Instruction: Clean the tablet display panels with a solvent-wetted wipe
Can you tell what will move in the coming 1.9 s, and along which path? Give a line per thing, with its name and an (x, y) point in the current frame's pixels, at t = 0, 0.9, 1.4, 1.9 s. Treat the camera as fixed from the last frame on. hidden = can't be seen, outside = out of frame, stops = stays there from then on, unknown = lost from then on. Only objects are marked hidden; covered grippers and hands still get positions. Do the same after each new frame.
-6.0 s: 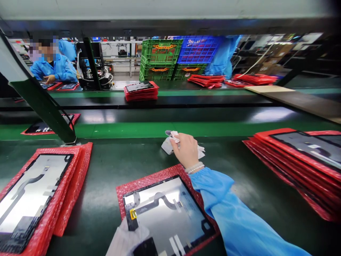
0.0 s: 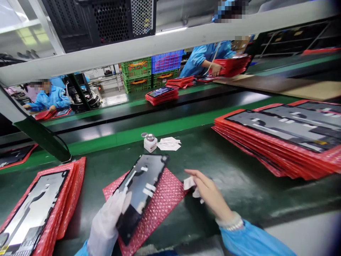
white cleaning wipe: (191, 185) hidden hidden (100, 168)
tablet display panel: (140, 193) (118, 146) (110, 129) (101, 132)
red bubble-wrap sleeve: (152, 203) (123, 150) (112, 130) (102, 133)

